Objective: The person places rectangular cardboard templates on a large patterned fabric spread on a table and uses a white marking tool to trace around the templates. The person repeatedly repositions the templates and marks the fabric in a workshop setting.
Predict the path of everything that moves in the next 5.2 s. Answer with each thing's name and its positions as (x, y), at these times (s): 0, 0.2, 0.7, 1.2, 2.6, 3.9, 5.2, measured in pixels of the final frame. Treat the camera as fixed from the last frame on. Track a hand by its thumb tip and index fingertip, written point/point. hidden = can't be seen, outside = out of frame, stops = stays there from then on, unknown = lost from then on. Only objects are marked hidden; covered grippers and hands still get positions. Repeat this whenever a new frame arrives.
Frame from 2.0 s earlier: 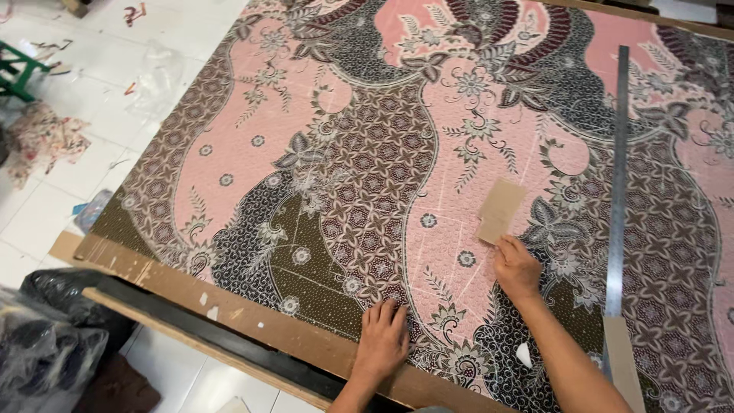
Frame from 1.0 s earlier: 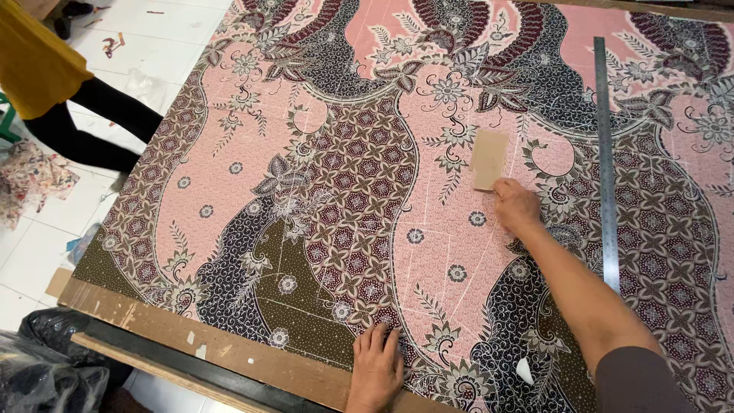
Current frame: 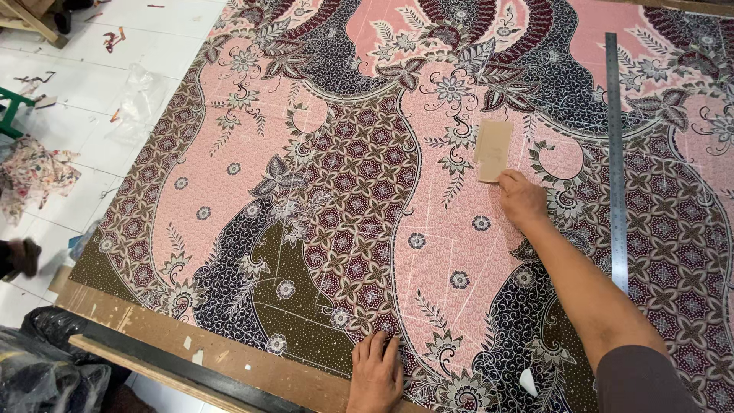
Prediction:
left hand: (397, 359)/(392, 337) (397, 360)/(393, 337) (402, 362)/(398, 339) (402, 357)/(398, 337) (389, 359)/(386, 338) (392, 302)/(390, 287) (474, 146)/(488, 127)

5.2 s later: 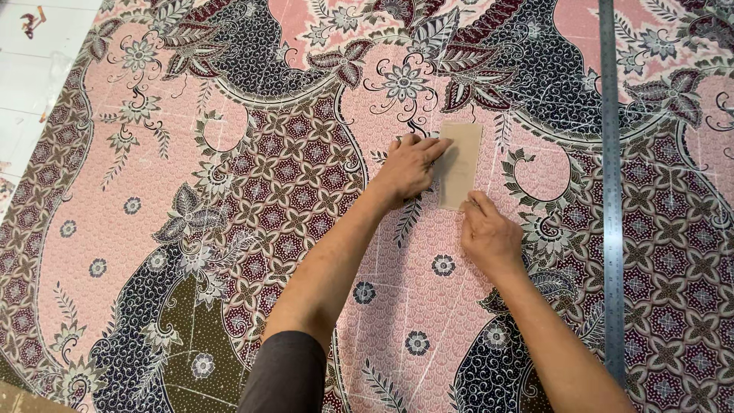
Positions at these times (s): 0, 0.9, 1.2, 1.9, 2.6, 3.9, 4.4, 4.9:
small white chalk piece: hidden (523, 169) (494, 133) (451, 115) hidden hidden (468, 204) (487, 193)
left hand: (433, 170)/(449, 142) (454, 195)/(457, 153) (450, 185)/(458, 154) (438, 188)/(459, 139) (442, 187)/(460, 138) (456, 194)/(469, 138) stops
right hand: (469, 216)/(465, 205) (518, 178)/(515, 161) (494, 131)/(491, 129) (453, 118)/(452, 116) (485, 124)/(487, 125) (481, 191)/(476, 188) (478, 209)/(470, 202) (453, 210)/(444, 205)

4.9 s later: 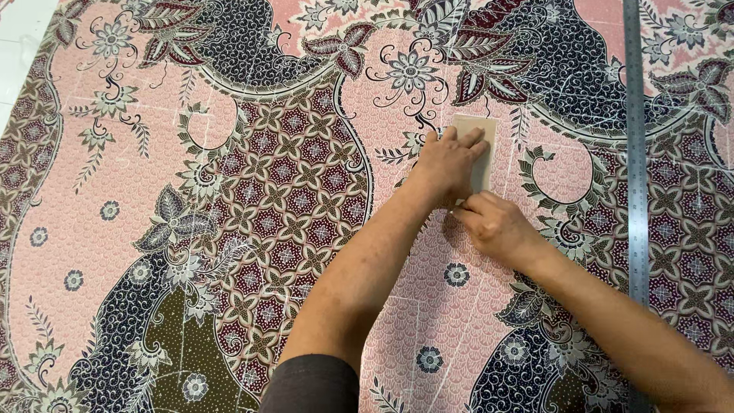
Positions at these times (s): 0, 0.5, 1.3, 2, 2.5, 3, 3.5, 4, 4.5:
wide cardboard template: (475, 161) (480, 159) (464, 164) (463, 156) (462, 168) (462, 164) (469, 138) (473, 132) (474, 154)
small white chalk piece: (506, 201) (529, 189) (488, 148) (460, 120) (453, 154) (455, 151) (454, 180) (450, 176) (501, 163)
left hand: (465, 203)/(485, 141) (471, 196)/(478, 157) (482, 201)/(474, 174) (479, 202)/(472, 168) (484, 209)/(477, 187) (483, 206)/(476, 182) (489, 220)/(480, 199) (490, 224)/(486, 212) (477, 198)/(475, 195)
right hand: (467, 217)/(457, 212) (536, 191)/(531, 187) (457, 145)/(455, 148) (462, 121)/(459, 120) (457, 148)/(454, 149) (457, 157)/(452, 154) (460, 182)/(452, 179) (454, 178)/(446, 173) (503, 163)/(500, 157)

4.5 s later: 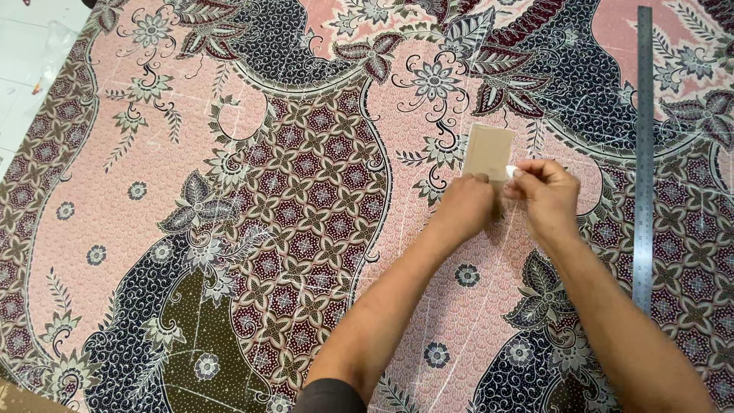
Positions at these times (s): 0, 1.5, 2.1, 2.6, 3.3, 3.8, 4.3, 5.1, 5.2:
wide cardboard template: (486, 163) (486, 171) (487, 168) (473, 178) (566, 344) outside outside outside outside
small white chalk piece: (512, 172) (482, 201) hidden hidden outside outside outside outside hidden
left hand: (487, 205)/(485, 202) (462, 180)/(467, 171) (470, 194)/(468, 163) (480, 212)/(450, 191) (512, 378)/(510, 362) outside outside outside outside
right hand: (514, 172)/(512, 166) (489, 203)/(484, 198) (496, 220)/(486, 214) unknown

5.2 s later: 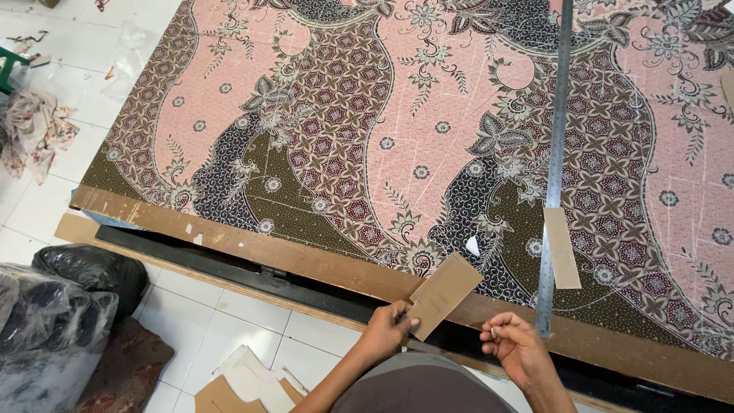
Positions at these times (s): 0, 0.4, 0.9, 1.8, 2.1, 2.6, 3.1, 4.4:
wide cardboard template: (443, 296) (436, 294) (441, 289) (452, 293) (440, 299) (409, 250) (413, 253) (413, 275)
narrow cardboard template: (562, 248) (562, 248) (562, 248) (562, 248) (562, 248) (562, 248) (562, 248) (588, 275)
white triangular tailor's chalk: (473, 245) (473, 245) (473, 245) (473, 245) (473, 245) (492, 248) (511, 258) hidden
left hand: (417, 321)/(415, 318) (414, 320)/(413, 318) (415, 311)/(414, 308) (413, 313)/(415, 311) (414, 313)/(416, 312) (397, 274)/(401, 275) (399, 275)/(401, 276) (391, 293)/(389, 290)
right hand: (498, 327)/(496, 324) (532, 317)/(525, 321) (507, 322)/(501, 319) (439, 312)/(437, 306) (436, 322)/(433, 313) (486, 250)/(501, 251) (504, 259)/(515, 252) (569, 296)/(596, 302)

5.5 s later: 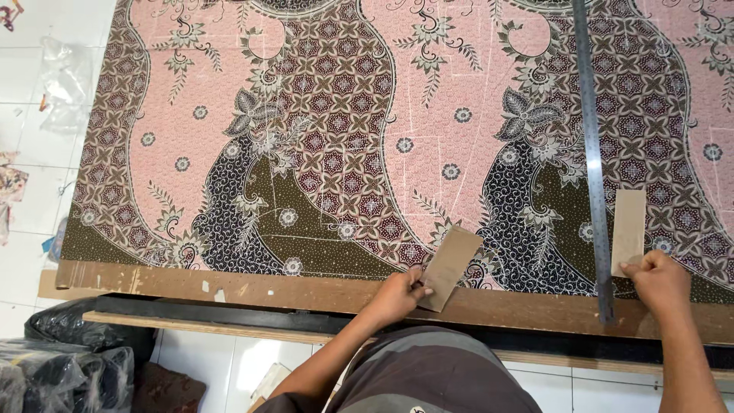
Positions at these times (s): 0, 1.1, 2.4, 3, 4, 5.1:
wide cardboard template: (447, 267) (395, 241) stops
narrow cardboard template: (628, 232) (633, 233) (452, 238) (477, 176) (450, 127) (449, 123)
white triangular tailor's chalk: hidden hidden (486, 264) (486, 205) hidden (501, 176)
left hand: (431, 289)/(429, 284) (382, 261)/(372, 252) (450, 259)/(442, 267) (430, 203)/(427, 206) (440, 154)/(438, 115) (443, 149)/(439, 117)
right hand: (621, 266)/(644, 279) (614, 261)/(631, 274) (490, 265)/(484, 269) (485, 207)/(486, 215) (458, 152)/(461, 147) (486, 179)/(498, 183)

